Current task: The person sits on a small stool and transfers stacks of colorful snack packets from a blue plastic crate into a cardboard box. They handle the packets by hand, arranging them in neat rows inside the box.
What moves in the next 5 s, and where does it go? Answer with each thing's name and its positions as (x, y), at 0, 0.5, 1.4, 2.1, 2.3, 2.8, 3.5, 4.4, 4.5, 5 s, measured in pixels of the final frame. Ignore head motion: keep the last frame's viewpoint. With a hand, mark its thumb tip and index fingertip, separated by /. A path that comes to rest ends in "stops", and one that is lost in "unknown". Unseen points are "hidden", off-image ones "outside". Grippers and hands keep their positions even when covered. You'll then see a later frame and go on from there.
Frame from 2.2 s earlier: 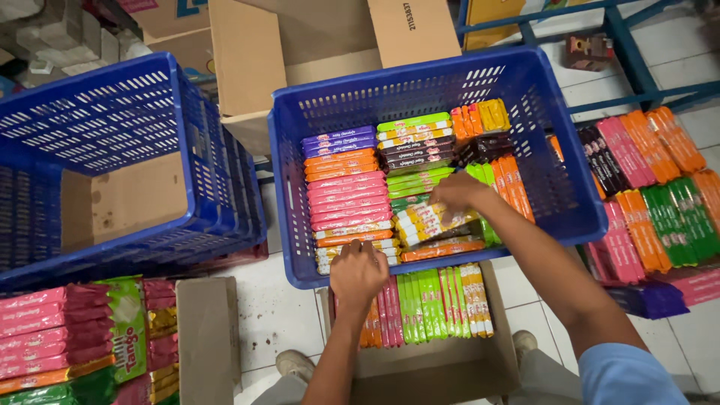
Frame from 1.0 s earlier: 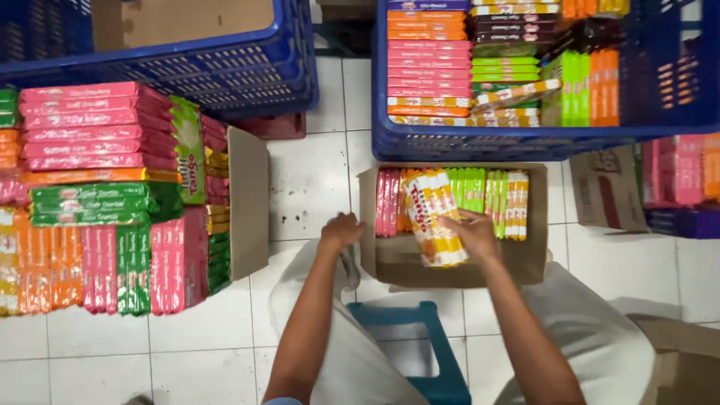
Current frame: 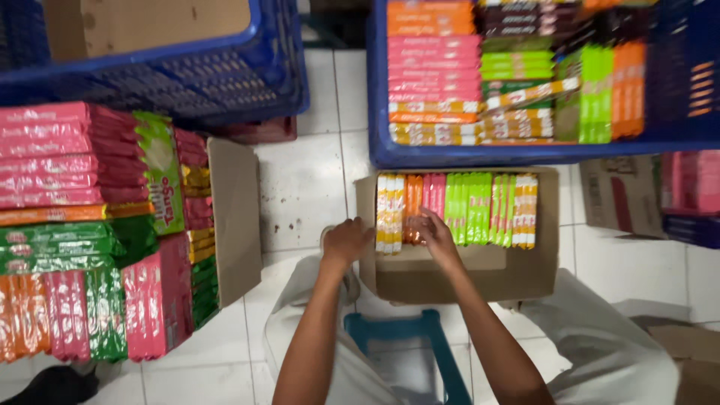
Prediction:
orange and yellow snack packet bunch: hidden hidden (520, 153) (508, 146) (506, 139) (511, 124) (583, 203) (409, 215) (413, 214) (417, 188)
left hand: (373, 228)/(359, 230) (512, 116)/(505, 116) (500, 133)/(474, 138) (499, 131)/(474, 135) (498, 129)/(474, 136) (502, 128)/(473, 134) (424, 193)/(427, 191) (383, 240)/(365, 238) (383, 240)/(367, 238) (537, 172)/(521, 178)
right hand: (417, 224)/(420, 207) (550, 93)/(548, 77) (521, 166)/(494, 142) (517, 162)/(504, 144) (512, 153)/(487, 119) (522, 129)/(491, 112) (589, 232)/(628, 174) (410, 215)/(417, 208) (415, 219)/(420, 202) (631, 128)/(633, 126)

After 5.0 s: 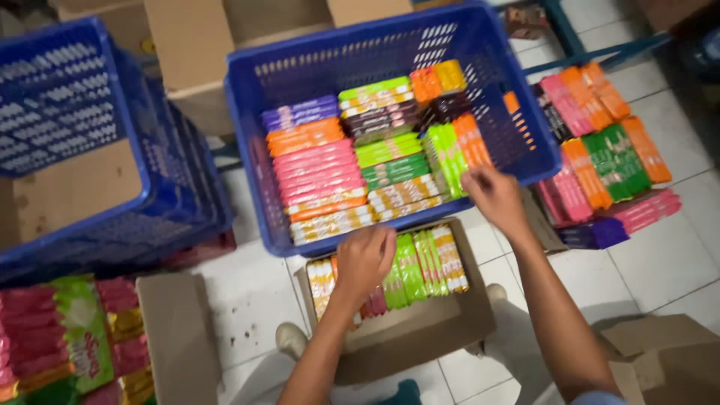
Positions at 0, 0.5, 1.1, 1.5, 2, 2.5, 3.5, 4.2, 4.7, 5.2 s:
lime green snack packet stack: (446, 159) (438, 158) (432, 148) (426, 163) (428, 161) (433, 137) (384, 293) (368, 279) (361, 284) (361, 284)
left hand: (395, 234)/(388, 241) (405, 193)/(387, 197) (403, 189)/(387, 201) (399, 193)/(385, 200) (401, 193)/(386, 199) (398, 188)/(384, 199) (331, 317)/(318, 317) (316, 314)/(303, 318) (277, 258)/(283, 266) (286, 219)/(267, 203)
right hand: (461, 179)/(463, 177) (425, 160)/(444, 154) (426, 167)/(451, 132) (417, 160)/(439, 137) (418, 170)/(440, 144) (420, 139)/(442, 99) (373, 292)/(394, 259) (372, 267)/(378, 266) (388, 228)/(387, 231) (337, 156)/(346, 150)

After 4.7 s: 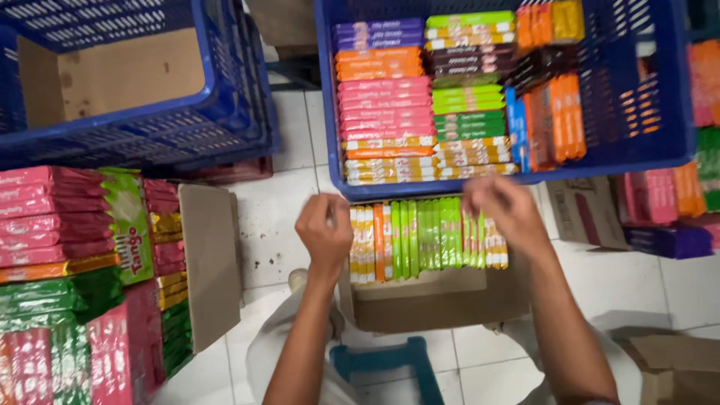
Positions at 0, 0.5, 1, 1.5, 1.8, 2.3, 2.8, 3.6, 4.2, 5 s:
pink snack packet stack: (384, 92) (378, 100) (376, 92) (371, 93) (381, 79) (501, 247) (411, 304) (386, 292) (387, 293) (388, 303)
left hand: (339, 199)/(344, 209) (357, 159)/(340, 136) (359, 162)/(346, 139) (363, 157)/(348, 140) (361, 155)/(346, 137) (342, 179)/(340, 161) (360, 320)/(342, 310) (361, 352)/(343, 348) (358, 350)/(340, 346) (344, 260)/(345, 261)
right hand: (471, 192)/(466, 195) (405, 100)/(414, 95) (390, 103)/(418, 53) (394, 101)/(393, 63) (408, 101)/(410, 51) (529, 288)/(561, 241) (436, 325)/(433, 293) (407, 300)/(410, 279) (408, 304)/(408, 282) (440, 274)/(427, 257)

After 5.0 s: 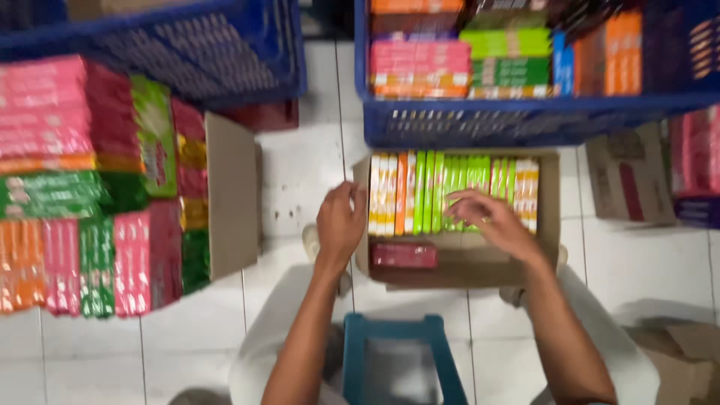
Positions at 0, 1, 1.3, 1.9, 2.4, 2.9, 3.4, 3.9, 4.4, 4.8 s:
pink snack packet stack: (420, 56) (408, 69) (408, 68) (480, 53) (445, 269) (399, 253) (402, 249) stops
left hand: (360, 189)/(360, 194) (393, 80)/(380, 54) (387, 87)/(367, 44) (389, 103)/(356, 59) (356, 270)/(351, 257) (368, 301)/(353, 294) (366, 296)/(352, 292) (367, 294)/(352, 292) (372, 288)/(357, 286) (372, 287)/(358, 283)
right hand: (460, 211)/(447, 196) (437, 94)/(442, 47) (443, 86)/(434, 45) (511, 111)/(528, 35) (483, 293)/(474, 253) (416, 254)/(425, 231) (415, 257)/(439, 242) (469, 240)/(477, 232) (416, 227)/(433, 215) (428, 215)/(444, 200)

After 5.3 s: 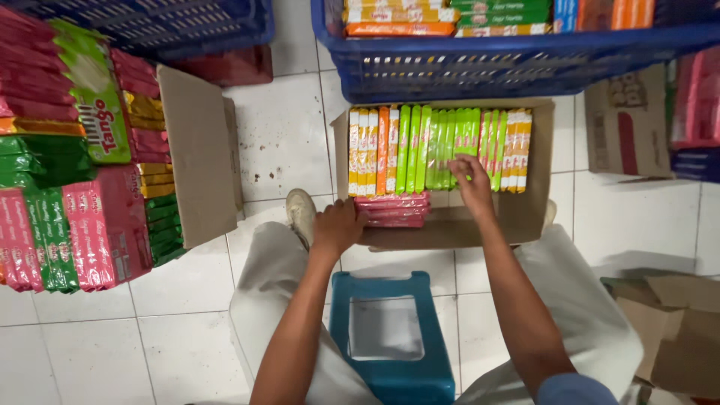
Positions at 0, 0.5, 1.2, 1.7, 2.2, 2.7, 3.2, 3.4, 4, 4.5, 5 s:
orange snack packet stack: outside outside outside outside outside (538, 119) (460, 142) (438, 136) (448, 130) stops
left hand: (369, 212)/(351, 211) (418, 96)/(418, 102) (400, 9)/(384, 26) (394, 9)/(379, 25) outside/(378, 11) (393, 76)/(405, 39) (398, 188)/(385, 184) (398, 181)/(382, 179) (381, 136)/(384, 136) outside outside/(402, 6)
right hand: (453, 166)/(457, 155) (502, 121)/(494, 123) outside outside outside (576, 158)/(584, 128) (440, 171)/(466, 166) (426, 162)/(447, 154) (483, 117)/(482, 101) outside outside

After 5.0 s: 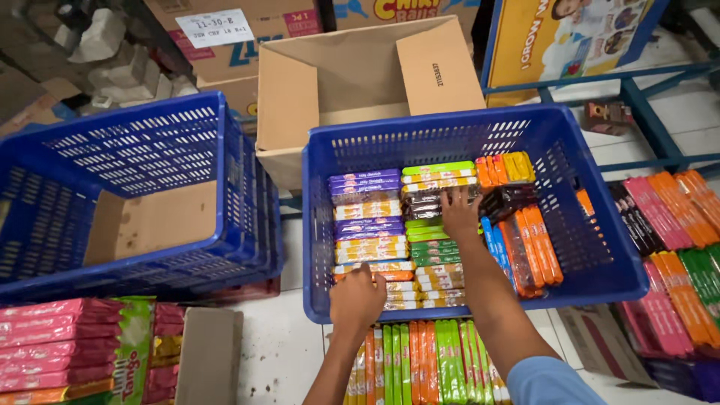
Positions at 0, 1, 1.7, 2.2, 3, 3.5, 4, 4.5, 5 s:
dark brown snack packet stack: (436, 202) (435, 217) (477, 386) (444, 360) (452, 363) stops
orange Tango packet stack: (539, 245) (539, 245) (539, 245) (539, 245) (539, 245) (525, 234) (524, 236) (510, 240) (575, 253)
left hand: (378, 278)/(368, 279) (375, 272)/(366, 275) outside outside/(395, 404) (462, 271)/(444, 266) (450, 283)/(434, 280) (446, 283)/(433, 282) (445, 277)/(433, 279) (444, 267)/(436, 273)
right hand: (448, 214)/(444, 195) (437, 228)/(456, 202) (466, 394)/(496, 391) (452, 377)/(457, 360) (512, 222)/(521, 217) (508, 253)/(523, 233) (506, 258)/(509, 262) (492, 252)/(488, 235) (555, 274)/(604, 211)

